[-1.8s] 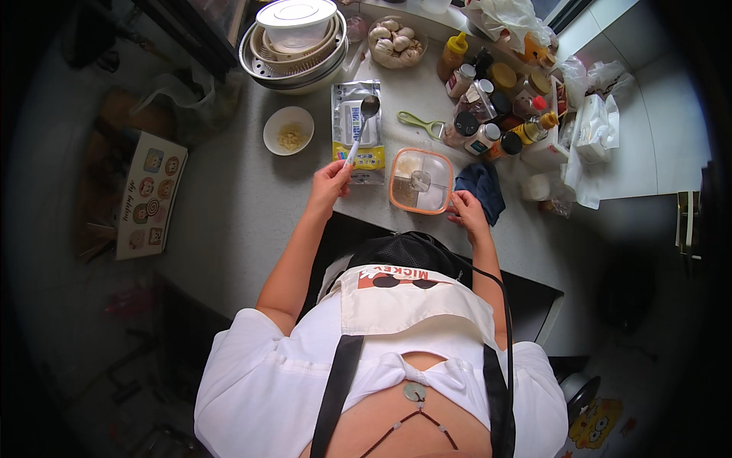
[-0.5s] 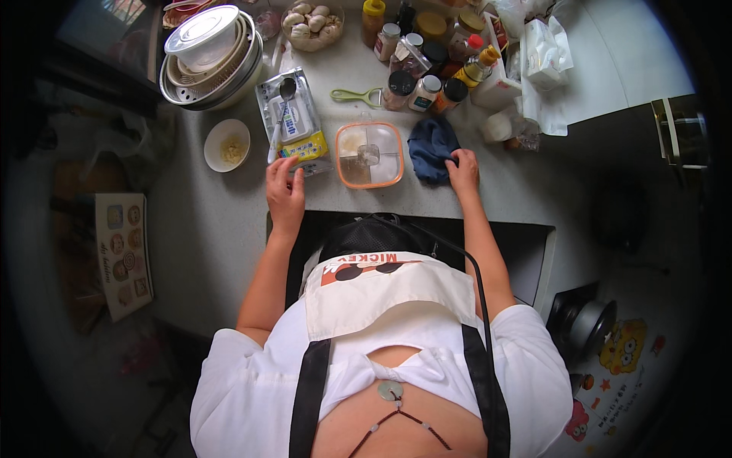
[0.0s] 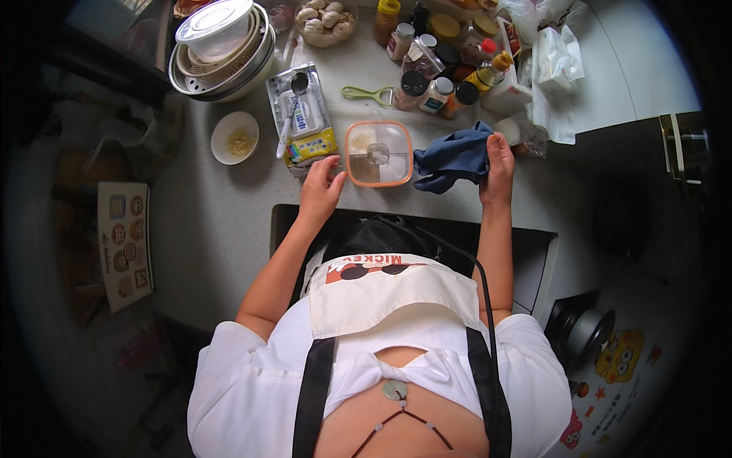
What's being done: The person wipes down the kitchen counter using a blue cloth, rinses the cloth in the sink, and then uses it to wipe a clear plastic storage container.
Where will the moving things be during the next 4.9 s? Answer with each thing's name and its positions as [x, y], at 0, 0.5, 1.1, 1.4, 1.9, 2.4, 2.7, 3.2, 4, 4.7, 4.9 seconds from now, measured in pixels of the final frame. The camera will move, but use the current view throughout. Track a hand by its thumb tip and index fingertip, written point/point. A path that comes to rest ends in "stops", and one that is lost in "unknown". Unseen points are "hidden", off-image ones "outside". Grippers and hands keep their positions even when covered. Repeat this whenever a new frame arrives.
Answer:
blue cloth: [454, 158] [372, 146] [383, 138] [394, 139] [453, 152] [480, 161] [432, 148] [425, 177] [415, 171] [434, 171] [400, 165]
clear plastic container with orange-rimmed lid: [379, 153] [375, 153] [372, 151] [375, 152] [418, 165] [423, 170] [418, 171] [423, 168] [420, 164] [422, 160] [427, 155]
left hand: [344, 174]/[338, 159] [359, 176]/[349, 166] [361, 173]/[349, 160] [364, 174]/[354, 159] [391, 176]/[387, 158] [396, 177]/[391, 157] [396, 177]/[393, 156] [395, 177]/[393, 156] [392, 176]/[388, 153] [393, 173]/[392, 153] [382, 152]/[395, 153]
right hand: [489, 134]/[480, 133] [366, 175]/[355, 152] [374, 120]/[374, 100] [398, 122]/[393, 102] [461, 161]/[453, 140] [489, 149]/[491, 129] [440, 167]/[433, 147] [442, 192]/[429, 177] [431, 183]/[420, 169] [447, 186]/[435, 172] [410, 182]/[402, 168]

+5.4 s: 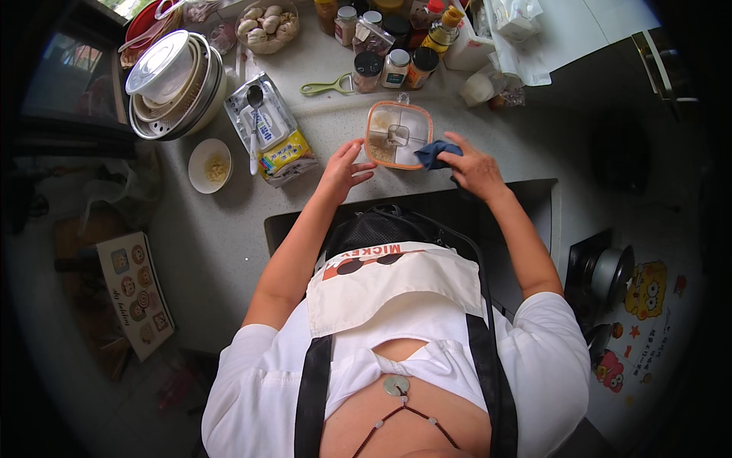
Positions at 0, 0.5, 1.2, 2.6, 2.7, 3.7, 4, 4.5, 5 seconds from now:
blue cloth: [436, 155] [470, 165] [449, 142] [439, 137] [439, 138] [425, 175] [435, 156] [433, 146] [429, 153]
left hand: [357, 143]/[362, 141] [357, 155]/[360, 150] [363, 146]/[356, 133] [377, 125]/[378, 104] [376, 125]/[378, 105] [363, 137]/[357, 122] [348, 153]/[342, 147] [356, 124]/[360, 118] [354, 126]/[358, 121]
right hand: [457, 168]/[446, 156] [481, 152]/[484, 135] [460, 118]/[464, 109] [421, 112]/[423, 104] [423, 112]/[425, 104] [428, 139]/[429, 134] [412, 114]/[405, 105] [395, 112]/[394, 103] [418, 130]/[422, 126]

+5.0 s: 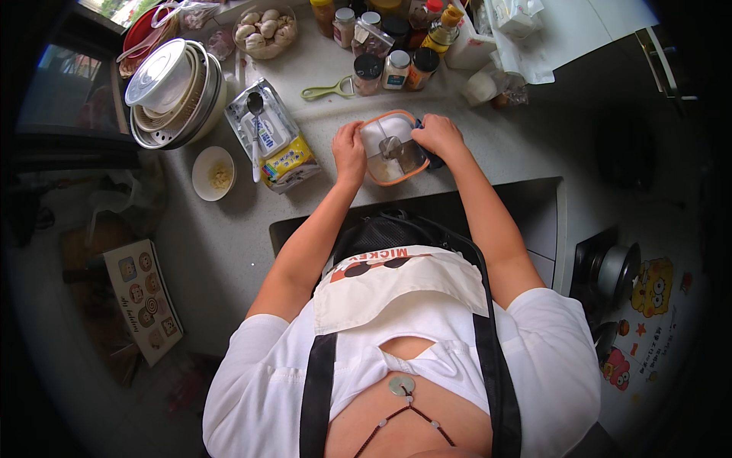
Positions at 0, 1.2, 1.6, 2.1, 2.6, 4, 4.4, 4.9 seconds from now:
blue cloth: [432, 155] [422, 147] [422, 152] [426, 142] [428, 154] [443, 134] [452, 143] [424, 141]
clear plastic container with orange-rimmed lid: [392, 148] [379, 145] [380, 145] [377, 146] [378, 144] [383, 148] stops
left hand: [357, 129]/[361, 124] [350, 130]/[346, 127] [343, 122]/[349, 119] [342, 122]/[349, 120] [338, 143]/[345, 143] [347, 141]/[350, 133] stops
right hand: [421, 132]/[425, 127] [390, 113]/[382, 105] [394, 114]/[401, 107] [411, 152]/[420, 145] [410, 129]/[411, 119] [467, 122]/[466, 113] [451, 113]/[461, 105] [411, 125]/[414, 115]

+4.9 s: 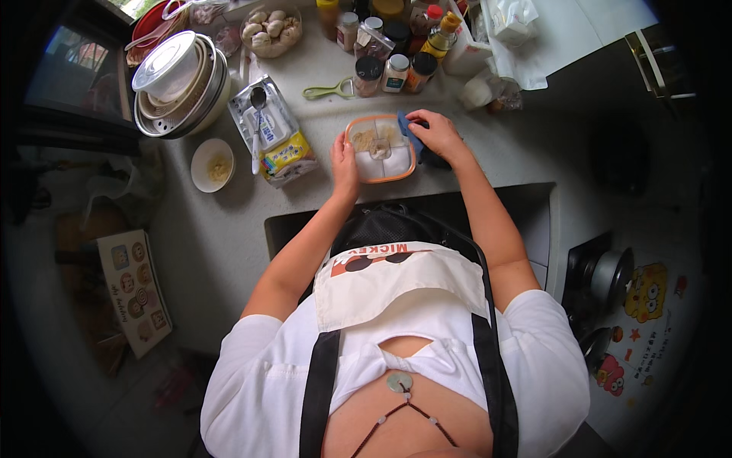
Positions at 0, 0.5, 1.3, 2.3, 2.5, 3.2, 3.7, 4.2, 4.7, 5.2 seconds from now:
blue cloth: [421, 142] [426, 149] [438, 147] [434, 154] [435, 149] [422, 128] [421, 127] [423, 126] [432, 143] [435, 142]
left hand: [347, 142]/[347, 133] [352, 127]/[356, 120] stops
right hand: [410, 126]/[412, 117] [407, 124]/[413, 117] [443, 128]/[443, 118] [425, 136]/[417, 140] [433, 133]/[429, 141] [419, 150]/[417, 141] [420, 148]/[417, 134] [422, 150]/[419, 147] [441, 145]/[437, 145] [425, 112]/[426, 107]

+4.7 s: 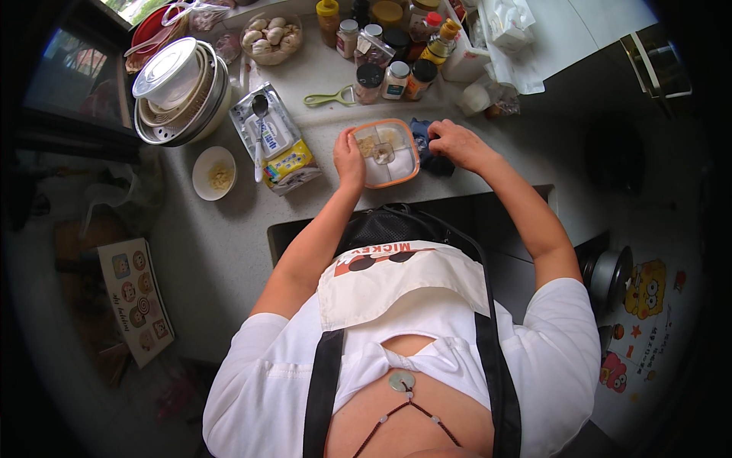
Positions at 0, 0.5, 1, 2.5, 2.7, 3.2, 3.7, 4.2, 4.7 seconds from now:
right hand: [441, 151]/[437, 150] [424, 119]/[425, 113] [409, 128]/[409, 118] [423, 146]/[422, 131] [418, 130]/[418, 123] [465, 126]/[467, 116] [431, 143]/[438, 126] [423, 146]/[430, 130] [420, 148]/[430, 131]

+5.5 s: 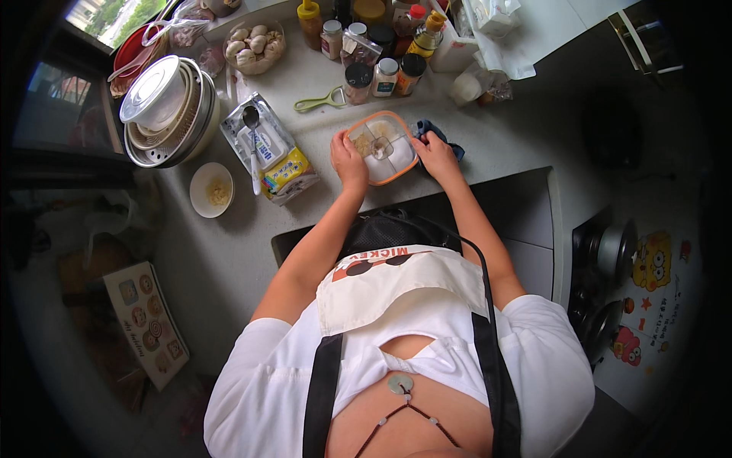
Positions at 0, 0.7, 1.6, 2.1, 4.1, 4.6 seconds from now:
blue cloth: [435, 137] [432, 135] [433, 139] [434, 144] [427, 151] [424, 151]
left hand: [346, 138]/[346, 133] [347, 139]/[347, 133] [349, 139]/[349, 131] [349, 139]/[348, 131] [331, 157]/[339, 156] [339, 147]/[323, 149]
right hand: [414, 141]/[424, 142] [419, 140]/[422, 139] [418, 147]/[423, 152] [418, 152]/[419, 157] [399, 121]/[398, 113] [398, 119]/[401, 113]

